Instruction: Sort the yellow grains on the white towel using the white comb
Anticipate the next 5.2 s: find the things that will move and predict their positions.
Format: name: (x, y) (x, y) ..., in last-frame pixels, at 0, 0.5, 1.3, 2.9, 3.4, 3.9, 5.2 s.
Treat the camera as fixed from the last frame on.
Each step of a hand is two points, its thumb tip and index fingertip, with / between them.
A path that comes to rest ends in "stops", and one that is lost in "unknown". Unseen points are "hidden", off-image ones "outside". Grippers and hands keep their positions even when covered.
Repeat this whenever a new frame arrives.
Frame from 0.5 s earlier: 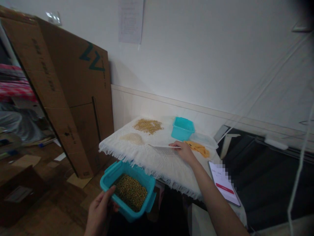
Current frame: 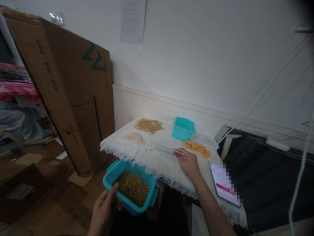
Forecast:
white slotted comb: (167, 151) (161, 153) (152, 170) (167, 134) (167, 134) (166, 135) (167, 137)
right hand: (176, 153)/(171, 151) (168, 161)/(165, 160) (163, 175)/(154, 172) (172, 137)/(172, 137) (173, 137)/(172, 138) (172, 137)/(172, 138) (174, 138)/(175, 140)

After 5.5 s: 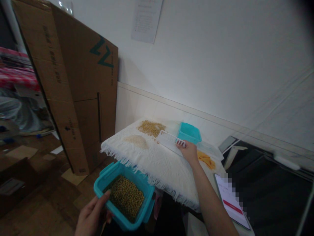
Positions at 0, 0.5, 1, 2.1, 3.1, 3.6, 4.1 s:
teal plastic tub of beans: (125, 195) (125, 196) (126, 197) hidden (130, 199) stops
white slotted comb: (170, 142) (167, 141) (171, 143) (168, 145) (171, 152) (168, 155) (165, 159)
right hand: (177, 144)/(177, 146) (174, 143)/(174, 145) (177, 144)/(178, 146) (175, 145)/(175, 146) (180, 154)/(178, 152) (175, 162)/(171, 159) (173, 165)/(168, 161)

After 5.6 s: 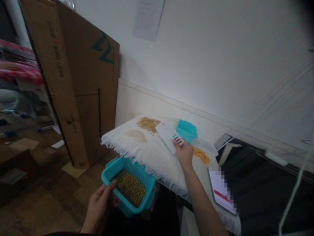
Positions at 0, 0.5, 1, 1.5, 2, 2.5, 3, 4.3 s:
teal plastic tub of beans: (129, 186) (126, 184) (124, 183) stops
white slotted comb: (168, 136) (164, 134) (163, 134) (162, 134) (159, 137) (167, 135) (162, 132) (161, 136)
right hand: (174, 140)/(174, 142) (170, 137)/(170, 138) (168, 137)/(168, 137) (168, 136)/(167, 135) (162, 138)/(162, 140) (171, 137)/(171, 137) (167, 135)/(167, 136) (166, 137)/(166, 138)

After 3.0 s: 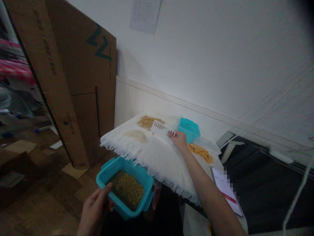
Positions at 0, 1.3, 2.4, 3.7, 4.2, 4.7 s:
white slotted comb: (163, 131) (162, 135) (159, 139) (163, 138) (167, 142) (163, 139)
right hand: (168, 134)/(168, 135) (167, 137)/(167, 138) (163, 141)/(163, 142) (169, 139)/(169, 139) (175, 143)/(173, 143) (171, 139)/(169, 139)

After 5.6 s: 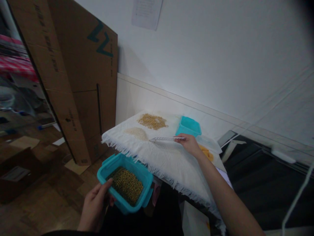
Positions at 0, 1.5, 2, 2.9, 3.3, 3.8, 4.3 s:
white slotted comb: (166, 140) (167, 149) (163, 161) (173, 134) (169, 132) (165, 132) (159, 133)
right hand: (174, 139)/(173, 140) (176, 152)/(173, 152) (171, 162)/(165, 160) (179, 137)/(179, 138) (175, 136)/(175, 138) (171, 136)/(171, 137) (165, 137)/(164, 136)

